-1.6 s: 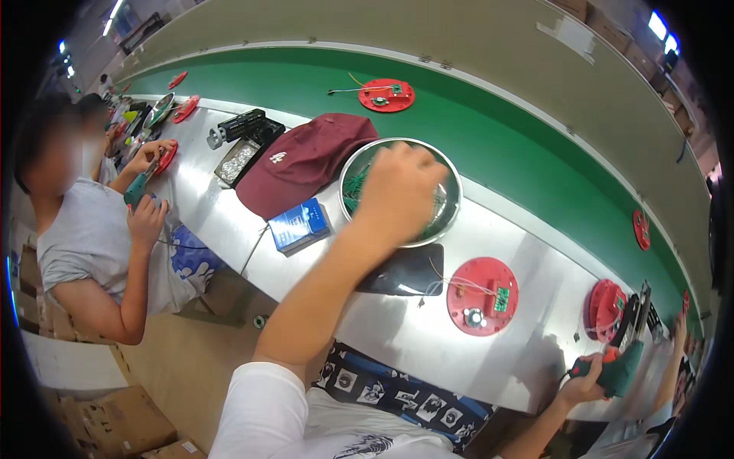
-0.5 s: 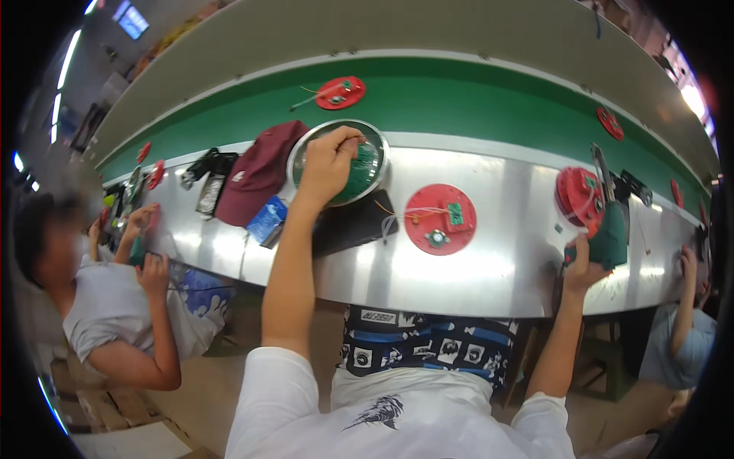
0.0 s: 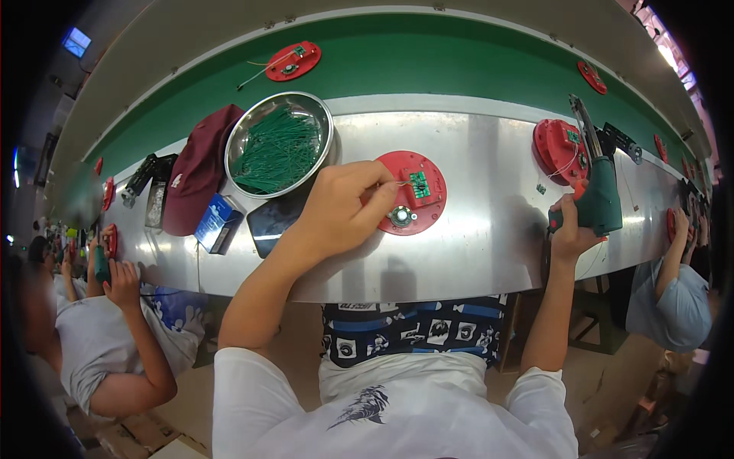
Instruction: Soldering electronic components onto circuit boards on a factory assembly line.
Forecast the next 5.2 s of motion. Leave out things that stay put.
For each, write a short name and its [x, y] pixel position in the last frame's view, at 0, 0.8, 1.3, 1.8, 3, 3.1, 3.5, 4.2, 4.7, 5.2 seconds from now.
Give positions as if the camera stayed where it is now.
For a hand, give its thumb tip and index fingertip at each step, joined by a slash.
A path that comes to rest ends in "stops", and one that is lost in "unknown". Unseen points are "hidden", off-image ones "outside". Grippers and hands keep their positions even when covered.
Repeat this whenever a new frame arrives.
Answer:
green soldering gun: [599, 197] [535, 253] [528, 239] [542, 233] [531, 243] [529, 242] [540, 233] [550, 229] [604, 228] [606, 237]
red disc with circuit board: [408, 193] [408, 193] [408, 193] [408, 193] [408, 193] [408, 193] [408, 193] [408, 193] [434, 168] [398, 41]
red disc with circuit board: [294, 61] [294, 61] [294, 61] [294, 61] [294, 61] [294, 61] [294, 61] [294, 61] [294, 61] [479, 54]
left hand: [389, 186]/[386, 189] [397, 201]/[389, 206] [398, 201]/[387, 209] [400, 201]/[385, 209] [398, 207]/[386, 213] [397, 206]/[386, 212] [392, 205]/[385, 210] [392, 204]/[387, 204] [422, 175]/[430, 139] [475, 59]/[459, 52]
right hand: [567, 196]/[583, 179] [519, 282]/[513, 244] [512, 263]/[509, 234] [528, 258]/[517, 228] [511, 268]/[513, 232] [510, 267]/[512, 233] [525, 259]/[517, 231] [537, 249]/[533, 218] [592, 232]/[580, 219] [598, 237]/[585, 226]

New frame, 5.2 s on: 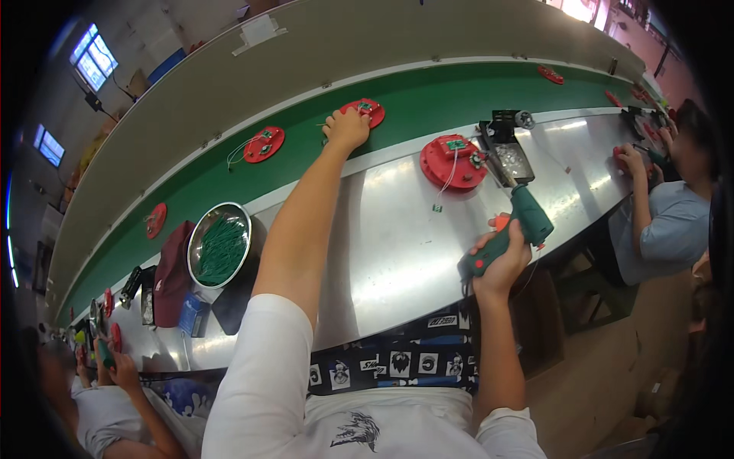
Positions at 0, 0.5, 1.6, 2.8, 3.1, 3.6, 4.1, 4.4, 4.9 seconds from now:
green soldering gun: [528, 215] [531, 213] [524, 206] [434, 260] [435, 252] [452, 240] [453, 242] [445, 250] [439, 252]
red disc with circuit board: [362, 114] [355, 227] [334, 249] stops
thin green wire: hidden hidden [225, 212] [329, 244] stops
left hand: [365, 118]/[353, 118] [350, 200]/[341, 199] [221, 215]/[224, 210] [324, 257]/[322, 250] [325, 258]/[324, 251] [324, 257]/[322, 250] [302, 252]/[305, 239] [326, 264]/[324, 256] [329, 260]/[328, 251]
right hand: [516, 220]/[502, 217] [522, 218]/[502, 215] [520, 214]/[499, 214] [427, 287]/[419, 272] [427, 277]/[418, 263] [443, 264]/[438, 237] [442, 270]/[436, 244] [436, 280]/[430, 252] [431, 280]/[424, 256]

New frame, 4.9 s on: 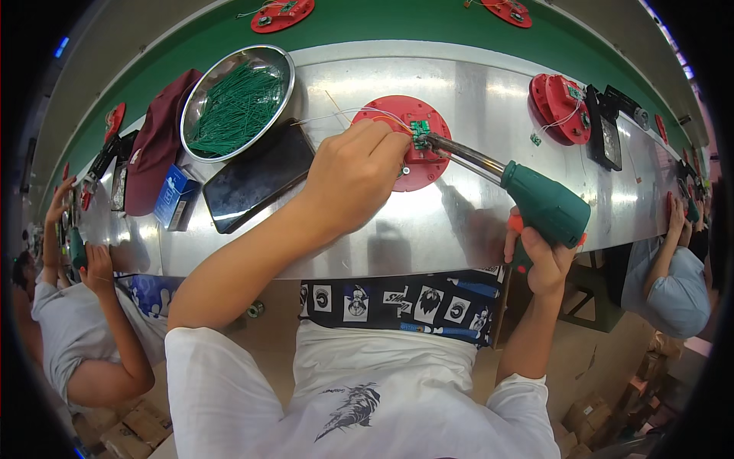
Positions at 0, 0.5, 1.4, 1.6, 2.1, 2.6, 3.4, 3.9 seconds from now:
green soldering gun: [545, 203] [580, 212] [621, 230] [613, 222] [620, 223] [625, 214] [546, 209] [533, 204]
red disc with circuit board: [562, 107] [562, 107] [562, 107] [558, 108] [442, 134] [387, 138] stops
left hand: [398, 156]/[403, 143] [398, 154]/[403, 144] [524, 49]/[514, 19] [557, 98]/[548, 81] [433, 116]/[440, 104] [283, 80]/[281, 66] [371, 145]/[377, 132] [367, 147]/[369, 140]
right hand: [525, 231]/[524, 198] [563, 234]/[553, 195] [612, 225]/[601, 208] [603, 221]/[587, 206] [610, 222]/[595, 203] [619, 214]/[605, 200] [520, 236]/[521, 188] [504, 232]/[506, 196]

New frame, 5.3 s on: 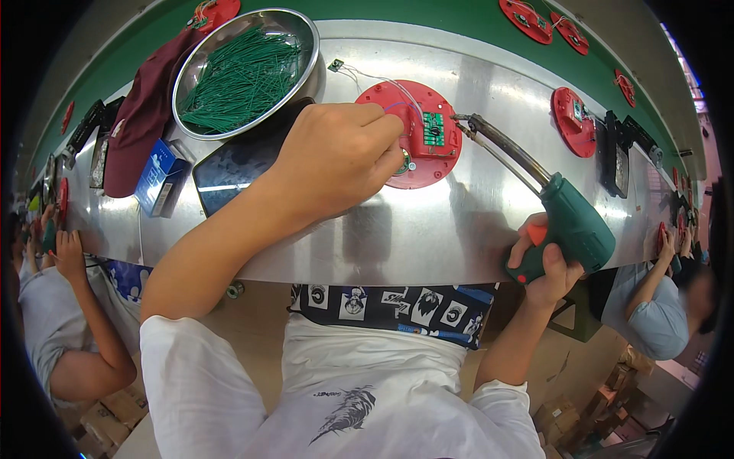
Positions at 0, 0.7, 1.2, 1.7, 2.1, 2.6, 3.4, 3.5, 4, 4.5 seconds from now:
green soldering gun: [576, 220] [580, 222] [569, 228] [563, 218] [579, 217] [576, 214] [635, 258] [647, 269] [672, 298] [664, 285]
left hand: [385, 142]/[384, 140] [391, 134]/[394, 127] [409, 146]/[394, 148] [406, 142]/[397, 142] [407, 143]/[394, 146] [406, 144]/[394, 144] [394, 137]/[386, 127] [390, 134]/[382, 127] [385, 127]/[378, 122] [382, 122]/[377, 120]
right hand: [553, 246]/[554, 200] [556, 246]/[558, 203] [546, 254]/[550, 208] [538, 249]/[543, 202] [554, 239]/[552, 198] [553, 241]/[551, 202] [620, 270]/[611, 241] [635, 278]/[627, 250] [662, 296]/[657, 277] [653, 282]/[650, 269]

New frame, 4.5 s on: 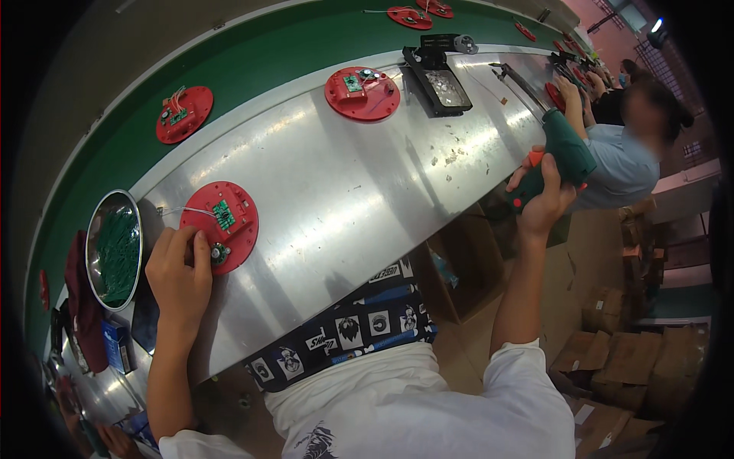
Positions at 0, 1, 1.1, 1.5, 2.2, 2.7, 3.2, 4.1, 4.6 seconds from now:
green soldering gun: [567, 147] [358, 221] [367, 217] [363, 209] [395, 185] [474, 149] [511, 177] [501, 163] [501, 157]
red disc with circuit board: [220, 227] [220, 227] [220, 227] [220, 227] [220, 227] [228, 220] [231, 51] stops
red disc with circuit board: [185, 114] [185, 114] [185, 114] [185, 114] [185, 114] [185, 114] [185, 114] [240, 157] [231, 228]
left hand: [200, 234]/[197, 234] [221, 235]/[219, 229] [221, 234]/[217, 229] [223, 233]/[221, 227] [223, 232]/[220, 228] [238, 239]/[214, 194] [254, 49]/[268, 24] [236, 188]/[214, 167] [151, 197]/[147, 191]
right hand: [549, 155]/[539, 147] [347, 261]/[328, 227] [356, 251]/[343, 234] [356, 244]/[341, 225] [384, 216]/[371, 182] [461, 164]/[444, 154] [500, 177]/[480, 166] [487, 166]/[467, 161] [491, 162]/[468, 154]

